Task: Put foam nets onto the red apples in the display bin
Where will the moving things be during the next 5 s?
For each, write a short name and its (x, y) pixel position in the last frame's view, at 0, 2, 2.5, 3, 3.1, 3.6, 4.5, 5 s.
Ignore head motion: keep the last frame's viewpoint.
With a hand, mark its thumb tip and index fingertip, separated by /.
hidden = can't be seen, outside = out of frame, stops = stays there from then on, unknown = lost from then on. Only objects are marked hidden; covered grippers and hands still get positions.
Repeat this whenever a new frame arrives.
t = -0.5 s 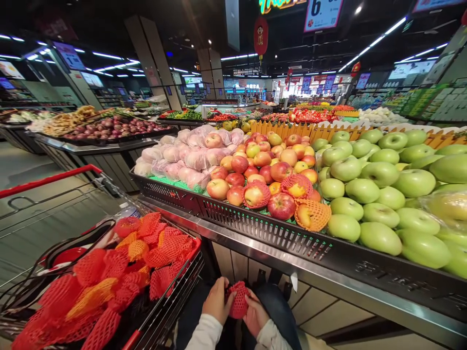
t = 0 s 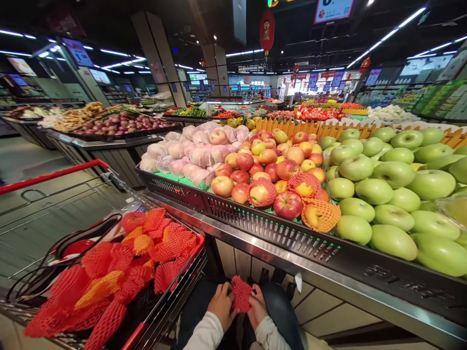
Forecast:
red-yellow apple: (223, 186) (227, 318) (221, 314) (221, 306) (219, 307) (229, 311) stops
red foam net: (242, 294) (234, 316) (217, 316) (218, 308) (216, 309) (228, 312) stops
left hand: (237, 311)/(237, 302) (232, 325)/(232, 303) (211, 305)/(224, 305) unknown
right hand: (247, 296)/(252, 289) (220, 335)/(223, 309) (220, 327)/(225, 307) (221, 332)/(227, 326) (222, 327)/(226, 328) (230, 326)/(229, 298) (228, 333)/(232, 295) (223, 345)/(229, 300)

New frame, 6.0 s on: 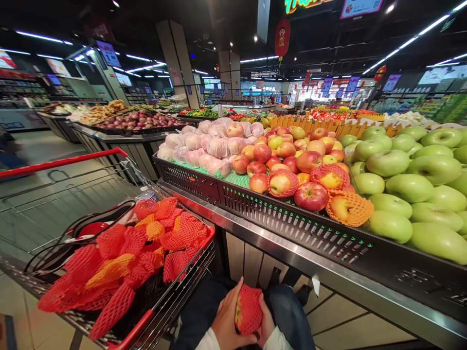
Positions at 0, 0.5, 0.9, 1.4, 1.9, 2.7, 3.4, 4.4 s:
red-yellow apple: (246, 311) (212, 214) (237, 167) (237, 172) stops
red foam net: (249, 310) (213, 212) (239, 168) (238, 176) stops
red apple: (258, 183) (258, 183) (258, 183) (262, 182) (262, 177) (277, 173) (244, 307) (256, 299)
left hand: (250, 343)/(244, 284) (233, 218)/(189, 202) (247, 176)/(232, 161) (263, 188)/(261, 173) (264, 186)/(260, 167) (278, 184)/(284, 168) (241, 323)/(250, 302) (180, 238)/(173, 240)
right hand: (261, 292)/(244, 293) (267, 282)/(238, 284) (268, 283)/(239, 284) (269, 283)/(245, 283) (269, 283)/(246, 282) (268, 282)/(247, 281) (250, 296)/(240, 295) (262, 286)/(252, 289)

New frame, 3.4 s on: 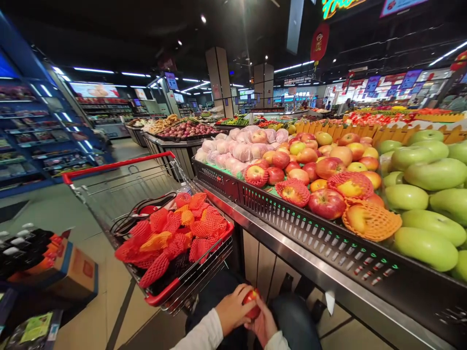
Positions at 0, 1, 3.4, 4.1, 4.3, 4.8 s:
red apple: (252, 303) (265, 299) (247, 313) (242, 316) stops
left hand: (248, 318)/(258, 300) (204, 226)/(199, 227) (245, 328)/(245, 317) (235, 327)/(245, 302) (234, 325)/(242, 297) (242, 319)/(240, 295)
right hand: (258, 294)/(250, 291) (272, 288)/(261, 288) (251, 299)/(249, 292) (255, 297)/(252, 298) (258, 296)/(255, 300) (253, 299)/(247, 295)

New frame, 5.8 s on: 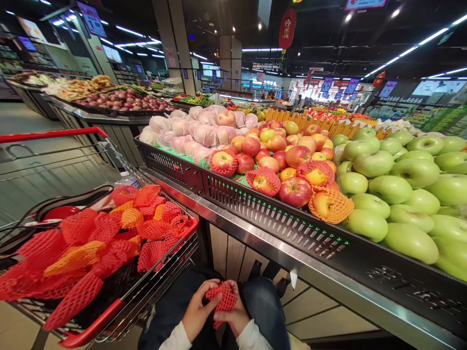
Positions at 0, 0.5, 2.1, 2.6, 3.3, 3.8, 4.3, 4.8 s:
red apple: (223, 299) (229, 294) (245, 167) (244, 174) stops
red foam net: (223, 297) (229, 292) (245, 167) (244, 174) stops
red apple with yellow patch: (245, 163) (245, 163) hidden hidden (241, 145) (256, 127) (234, 300) (233, 292)
left hand: (222, 290)/(219, 290) (227, 319)/(232, 285) (242, 163)/(242, 156) unknown
right hand: (215, 322)/(226, 284) (239, 279)/(222, 281) (244, 277)/(218, 280) (241, 278)/(219, 280) (243, 279)/(220, 280) (245, 279)/(222, 279) (241, 280)/(224, 283) (235, 280)/(231, 281)

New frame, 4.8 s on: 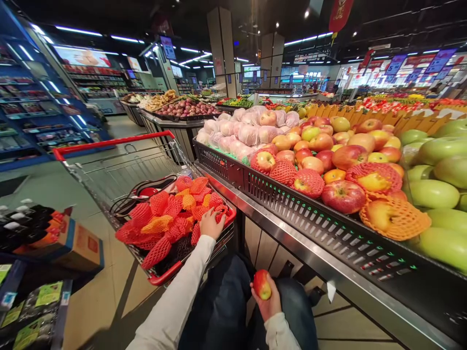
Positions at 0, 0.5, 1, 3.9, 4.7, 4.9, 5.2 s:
red apple with yellow patch: (263, 285) (260, 285) (259, 290) (259, 283) (244, 272) (245, 275) (250, 290)
red foam net: (217, 213) (230, 232) (249, 274) (257, 284) (248, 274) (250, 274) (255, 290)
left hand: (224, 215)/(221, 215) (227, 232)/(225, 233) (248, 267)/(247, 265) (258, 302)/(261, 268) (243, 280)/(244, 257) (245, 283)/(245, 258) (246, 301)/(254, 271)
right hand: (266, 274)/(261, 274) (262, 279)/(261, 267) (265, 283)/(256, 273) (269, 274)/(261, 273) (257, 279)/(255, 280) (256, 280)/(255, 281) (258, 281)/(252, 275)

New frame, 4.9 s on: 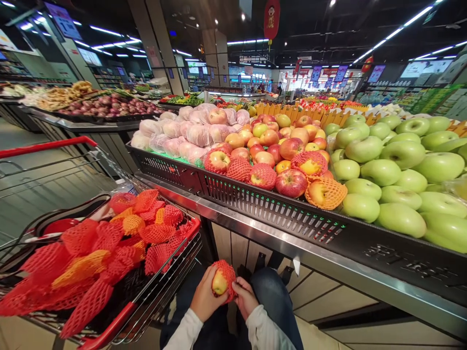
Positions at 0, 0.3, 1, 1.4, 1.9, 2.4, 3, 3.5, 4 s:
red apple with yellow patch: (220, 282) (228, 296) (237, 294) (230, 302) (237, 290) (214, 261) (244, 134) stops
red foam net: (225, 279) (233, 293) (230, 288) (230, 285) (237, 288) (212, 260) (245, 134) stops
left hand: (222, 290)/(218, 265) (225, 308)/(229, 275) (217, 284)/(225, 276) (222, 279)/(228, 265) (235, 307)/(242, 276) (217, 264)/(203, 248) (251, 123)/(239, 134) (238, 134)/(228, 133) (158, 225)/(151, 221)
right hand: (232, 283)/(232, 284) (234, 283)/(227, 279) (244, 277)/(227, 284) (234, 286)/(222, 288) (242, 277)/(234, 276) (245, 274)/(226, 273) (240, 272)/(226, 278) (240, 272)/(227, 277) (239, 276)/(226, 279)

